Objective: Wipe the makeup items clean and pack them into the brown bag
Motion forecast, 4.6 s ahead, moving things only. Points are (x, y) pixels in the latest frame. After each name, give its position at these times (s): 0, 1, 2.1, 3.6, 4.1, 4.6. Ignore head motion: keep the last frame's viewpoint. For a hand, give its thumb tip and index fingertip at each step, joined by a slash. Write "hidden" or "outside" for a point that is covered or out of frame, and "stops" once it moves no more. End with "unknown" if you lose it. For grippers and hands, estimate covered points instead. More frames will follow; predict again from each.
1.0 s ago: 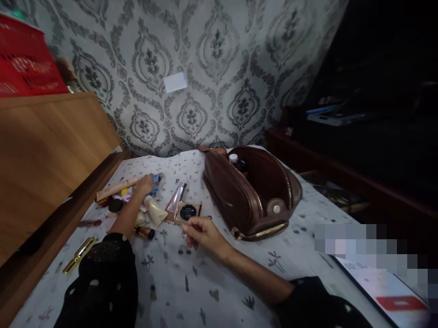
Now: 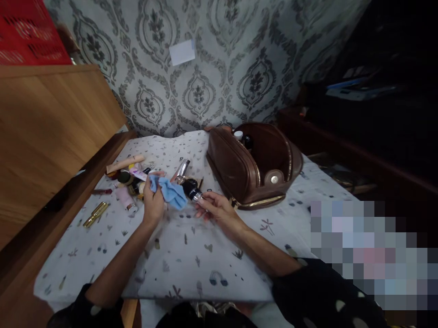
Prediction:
blue cleaning cloth: (170, 191) (170, 195) (182, 206) (181, 193) (179, 202) (167, 198)
black bottle with silver cap: (194, 192) (185, 204) (189, 206) (204, 193) (174, 225) (169, 225)
left hand: (167, 180)/(168, 176) (167, 186)/(169, 183) (185, 211)/(192, 197) (181, 192)/(181, 187) (169, 197)/(179, 198) (177, 190)/(172, 203)
right hand: (197, 199)/(198, 201) (196, 200)/(195, 200) (195, 207)/(194, 200) (195, 201)/(203, 196) (186, 222)/(181, 234) (168, 239)/(183, 244)

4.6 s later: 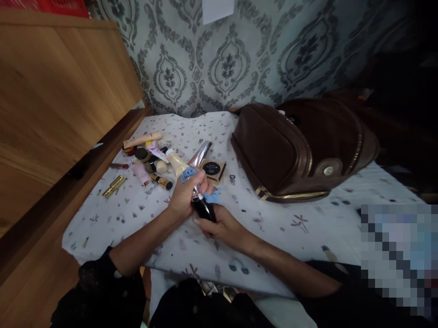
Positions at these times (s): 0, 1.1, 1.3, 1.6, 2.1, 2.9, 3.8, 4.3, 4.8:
blue cleaning cloth: (194, 178) (190, 180) (190, 179) (190, 180) (189, 181) (187, 174) (236, 174) (250, 218) (234, 150)
black bottle with silver cap: (203, 207) (199, 202) (201, 199) (199, 202) (198, 203) (197, 193) (216, 172) (244, 215) (368, 128)
left hand: (208, 170)/(198, 184) (198, 163)/(191, 177) (199, 164)/(195, 174) (195, 161)/(190, 176) (192, 162)/(190, 178) (194, 157)/(186, 170) (239, 187)/(227, 180) (253, 197)/(243, 202) (244, 129)/(225, 152)
right hand: (190, 221)/(205, 228) (202, 205)/(198, 210) (195, 216)/(206, 203) (201, 206)/(196, 208) (204, 206)/(196, 213) (200, 210)/(204, 205) (231, 209)/(222, 207) (301, 200)/(274, 188) unknown

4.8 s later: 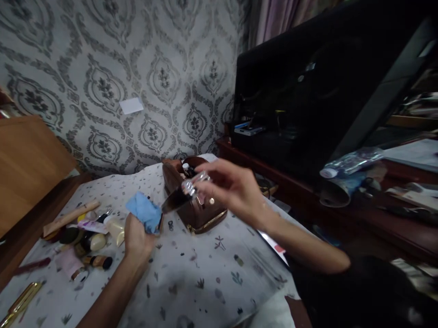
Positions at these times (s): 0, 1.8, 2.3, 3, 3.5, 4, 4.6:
blue cleaning cloth: (144, 211) (142, 231) (144, 233) (171, 253) (175, 258) (175, 257) (155, 216)
black bottle with silver cap: (181, 194) (195, 171) (197, 176) stops
left hand: (147, 195)/(140, 215) (147, 220)/(140, 231) (146, 220)/(140, 232) (171, 242)/(170, 246) (173, 248)/(173, 248) (172, 249)/(174, 248) (151, 213)/(152, 212)
right hand: (195, 184)/(192, 173) (199, 171)/(194, 169) (187, 175)/(200, 184) (180, 219)/(175, 220) (204, 218)/(200, 208) (211, 234)/(204, 226) (194, 241)/(186, 243)

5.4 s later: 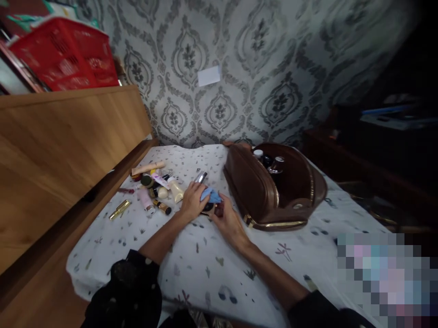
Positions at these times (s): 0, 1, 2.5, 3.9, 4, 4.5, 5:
blue cleaning cloth: (211, 196) (209, 204) (197, 193) (202, 198) (202, 197) (210, 198) (202, 198)
square gold and black compact: (212, 208) (209, 216) (208, 206) (217, 199) (217, 199) (216, 208) (217, 197)
left hand: (209, 193)/(209, 193) (208, 201)/(204, 205) (203, 191)/(201, 197) (207, 194)/(211, 194) (207, 195)/(209, 189) (210, 200)/(214, 190) (206, 194)/(208, 188)
right hand: (212, 213)/(217, 193) (208, 215)/(211, 206) (219, 202)/(217, 202) (218, 202)/(220, 200) (218, 202)/(219, 200) (217, 202)/(216, 202) (222, 199)/(221, 195)

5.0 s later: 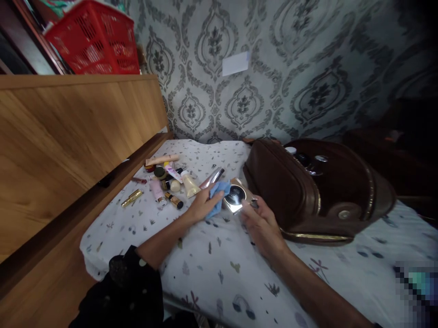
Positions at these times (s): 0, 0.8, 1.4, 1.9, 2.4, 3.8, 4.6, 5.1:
blue cleaning cloth: (218, 195) (210, 195) (213, 198) (213, 202) (225, 203) (230, 202) (235, 202) (225, 196)
square gold and black compact: (235, 196) (233, 201) (235, 205) (231, 214) (246, 202) (242, 201) (240, 197) (234, 200)
left hand: (224, 191)/(226, 185) (221, 186)/(219, 188) (224, 191)/(220, 190) (224, 200)/(220, 196) (234, 201)/(231, 204) (239, 216)/(236, 187) (234, 209)/(241, 198) (222, 194)/(228, 186)
right hand: (244, 198)/(241, 194) (234, 207)/(238, 196) (238, 213)/(239, 193) (216, 235)/(236, 194) (247, 196)/(230, 198) (242, 199)/(244, 208) (242, 197)/(239, 205) (238, 199)/(238, 205)

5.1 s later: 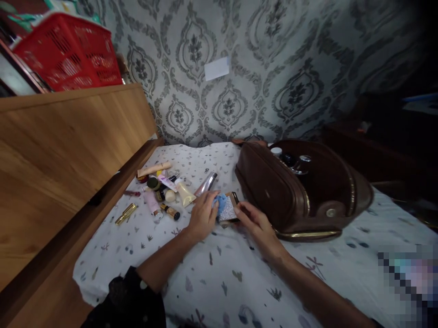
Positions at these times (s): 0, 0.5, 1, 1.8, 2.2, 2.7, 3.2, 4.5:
blue cleaning cloth: (220, 204) (215, 208) (209, 212) (272, 197) (271, 197) (271, 197) (271, 199) (268, 199)
square gold and black compact: (229, 208) (226, 210) (230, 205) (332, 175) hidden hidden hidden (317, 188)
right hand: (233, 207)/(233, 212) (233, 209)/(229, 199) (241, 211)/(241, 204) (345, 172)/(349, 170) (317, 183)/(306, 173) (314, 185)/(303, 173) (314, 188)/(302, 172) (357, 246)/(330, 228)

